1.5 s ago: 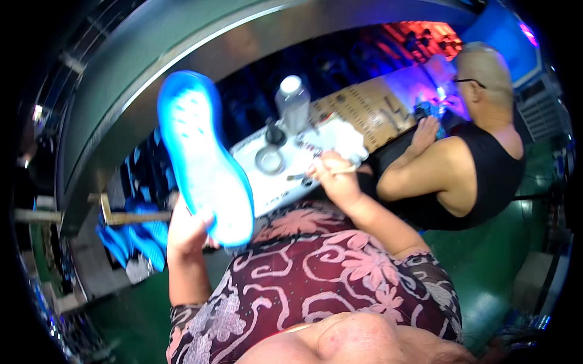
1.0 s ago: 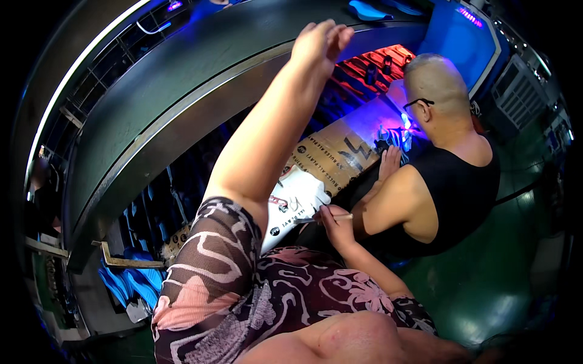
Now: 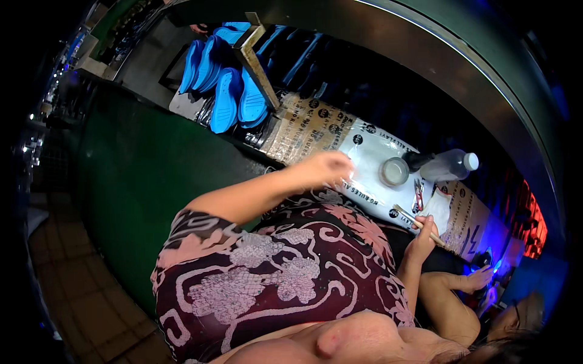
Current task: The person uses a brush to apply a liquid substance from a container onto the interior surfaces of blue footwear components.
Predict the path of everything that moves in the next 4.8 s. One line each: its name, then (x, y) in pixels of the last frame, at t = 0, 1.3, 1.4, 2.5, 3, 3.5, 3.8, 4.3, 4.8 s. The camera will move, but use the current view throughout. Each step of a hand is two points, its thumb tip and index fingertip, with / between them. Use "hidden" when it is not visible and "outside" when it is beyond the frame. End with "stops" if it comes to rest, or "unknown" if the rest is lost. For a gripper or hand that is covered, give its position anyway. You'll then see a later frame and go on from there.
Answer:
wooden-handled brush: (419, 225) (412, 222) (413, 223) (416, 221) (410, 222) (407, 222) (405, 224) (405, 222) (417, 230)
blue shoe sole: (253, 96) (330, 137) (331, 137) (398, 141) (405, 150) (400, 151) (395, 148) stops
left hand: (351, 177)/(352, 172) (298, 167)/(300, 157) (299, 166)/(300, 157) (366, 175)/(367, 153) (369, 182)/(371, 160) (369, 181)/(371, 159) (368, 181)/(370, 160) (369, 179)/(372, 164) (371, 178)/(372, 153)
right hand: (432, 218)/(419, 219) (424, 213)/(410, 214) (424, 214)/(411, 216) (421, 209)/(410, 211) (413, 211)/(405, 215) (407, 210)/(401, 214) (406, 213)/(398, 215) (410, 214)/(400, 215) (428, 220)/(413, 220)

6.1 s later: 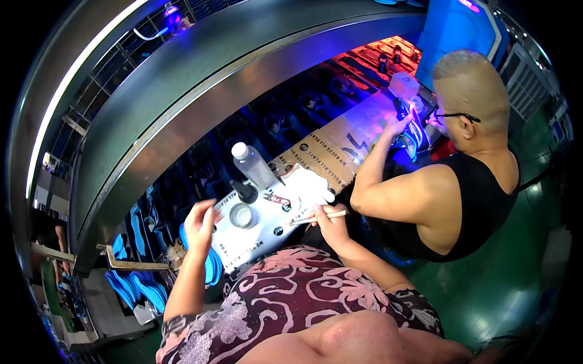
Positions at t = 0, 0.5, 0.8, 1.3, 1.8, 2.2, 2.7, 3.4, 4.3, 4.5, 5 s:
wooden-handled brush: (318, 217) (295, 222) (291, 222) (283, 229) (296, 223) (259, 211) (261, 205) (250, 245) (252, 249) (248, 253) (250, 256)
blue shoe sole: (150, 289) (150, 289) (155, 289) (190, 297) (185, 272) (181, 271) (180, 268) (181, 233) (193, 239) (199, 236) (213, 235)
left hand: (208, 212)/(210, 207) (156, 313)/(165, 315) (162, 304)/(162, 303) (191, 316)/(187, 303) (184, 287)/(181, 287) (183, 287)/(186, 280) (188, 283)/(193, 278) (215, 256)/(205, 247) (219, 260)/(207, 251) (223, 261)/(210, 252) (227, 260)/(207, 247)
right hand: (314, 208)/(308, 217) (292, 207)/(290, 220) (288, 206)/(287, 219) (279, 214)/(278, 226) (292, 209)/(288, 220) (249, 211)/(253, 211) (252, 201)/(255, 204) (242, 236)/(245, 243) (239, 244)/(247, 246) (236, 249)/(245, 251) (234, 255)/(242, 254)

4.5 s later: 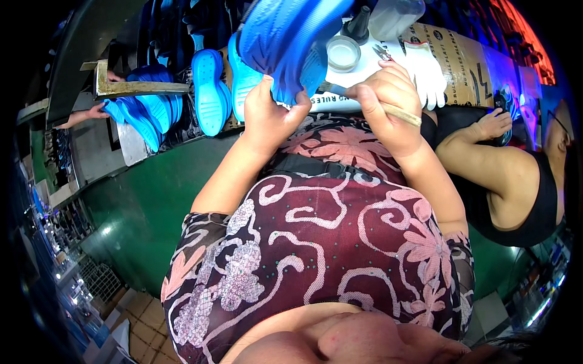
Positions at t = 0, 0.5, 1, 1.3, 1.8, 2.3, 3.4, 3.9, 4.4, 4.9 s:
wooden-handled brush: (371, 101) (371, 106) (396, 116) (390, 105) (415, 94) (412, 94) (389, 85) (382, 84) (361, 71) (336, 91)
blue shoe sole: (291, 44) (322, 51) (354, 64) (307, 43) (286, 53) (345, 51) hidden hidden hidden hidden
blue shoe sole: (242, 80) (242, 80) (242, 80) (242, 80) (242, 80) (242, 80) (242, 80) (215, 74) (194, 36) (223, 31)
left hand: (302, 93)/(294, 73) (311, 94)/(297, 63) (314, 98)/(304, 58) (302, 90)/(289, 62) (283, 75)/(289, 73) (313, 112)/(334, 81) (217, 83)/(208, 68) (216, 90)/(219, 88) (244, 75)/(229, 56) (266, 83)/(246, 52)
right hand: (358, 88)/(362, 96) (349, 93)/(355, 97) (350, 92)/(358, 97) (377, 86)/(378, 95) (425, 76)/(404, 81) (416, 80)/(401, 85) (393, 70)/(377, 79) (390, 66)/(376, 78) (360, 49)/(348, 66) (323, 76)/(327, 88)

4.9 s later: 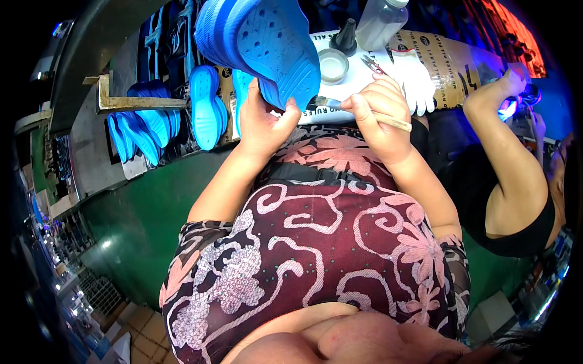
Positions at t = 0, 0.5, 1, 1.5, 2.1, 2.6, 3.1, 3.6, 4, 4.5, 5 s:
wooden-handled brush: (363, 112) (367, 114) (362, 117) (362, 116) (384, 121) (400, 119) (411, 119) (377, 105) (381, 108) (351, 108) (353, 112)
blue shoe sole: (262, 50) (277, 55) (270, 59) (290, 66) (274, 57) (523, 68) hidden hidden hidden hidden hidden
blue shoe sole: (207, 106) (207, 106) (207, 106) (207, 106) (207, 106) (203, 107) (201, 107) (200, 108) (196, 95) (228, 51) (245, 54)
left hand: (292, 101)/(272, 70) (294, 103)/(278, 76) (299, 101)/(286, 80) (299, 102)/(293, 75) (293, 98)/(283, 75) (445, 64)/(443, 39) outside (195, 131)/(183, 124) (188, 120)/(194, 117) (258, 98)/(244, 78) (271, 104)/(257, 79)
right hand: (352, 98)/(354, 108) (353, 104)/(356, 110) (349, 107)/(353, 113) (350, 103)/(355, 111) (377, 102)/(372, 114) (407, 100)/(398, 110) (415, 104)/(402, 112) (377, 90)/(366, 100) (386, 89)/(372, 103) (343, 86)/(338, 101) (340, 95)/(339, 108)

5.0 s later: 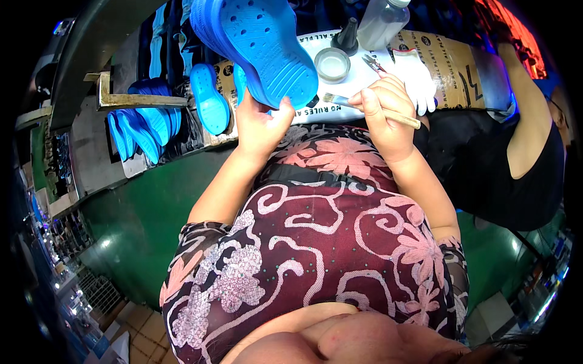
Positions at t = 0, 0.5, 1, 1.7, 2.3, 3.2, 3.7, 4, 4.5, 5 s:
wooden-handled brush: (372, 109) (361, 114) (362, 116) (394, 112) (395, 112) (378, 77) (333, 62) (351, 56) (361, 87) (339, 105)
blue shoe sole: (260, 50) (263, 51) (252, 53) (219, 34) hidden hidden hidden hidden hidden hidden
blue shoe sole: (240, 84) (240, 84) (240, 84) hidden hidden (237, 101) (245, 104) (234, 84) (220, 45) (232, 46)
left hand: (289, 99)/(275, 74) (290, 101)/(278, 78) (290, 98)/(274, 76) (275, 82)/(249, 57) unknown
right hand: (361, 92)/(358, 105) (349, 100)/(352, 108) (348, 101)/(350, 111) (393, 91)/(381, 104) (395, 96)/(386, 107) (375, 63)/(367, 72) (320, 58)/(325, 61) (343, 42)/(340, 51) (368, 64)/(349, 78) (329, 88)/(329, 99)

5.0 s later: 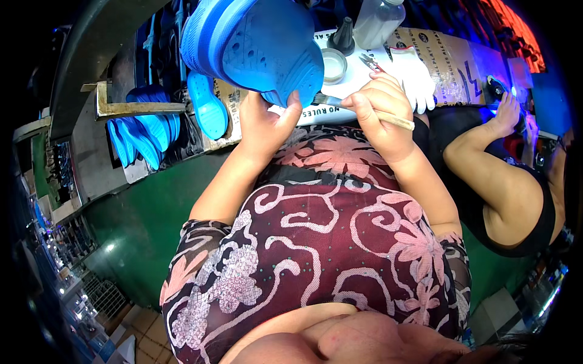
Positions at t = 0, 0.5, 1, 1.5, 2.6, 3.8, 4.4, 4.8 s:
wooden-handled brush: (364, 110) (373, 110) (372, 117) (373, 119) hidden (359, 81) (372, 90) (359, 73)
blue shoe sole: (258, 50) (264, 54) (271, 63) (276, 70) (434, 42) hidden hidden hidden
blue shoe sole: (208, 106) (208, 106) (208, 106) (208, 106) hidden (193, 104) (189, 87) (207, 52)
left hand: (296, 96)/(279, 73) (298, 100)/(282, 78) (304, 97)/(301, 77) (304, 97)/(305, 82) (400, 65)/(406, 45) (185, 124)/(188, 131) (188, 114)/(190, 107) (236, 92)/(225, 80)
right hand: (356, 95)/(354, 104) (360, 97)/(363, 105) (358, 108)/(362, 112) (356, 105)/(361, 113) (411, 89)/(395, 98) (356, 63)/(342, 77) (376, 68)/(365, 84) (361, 49)/(347, 68)

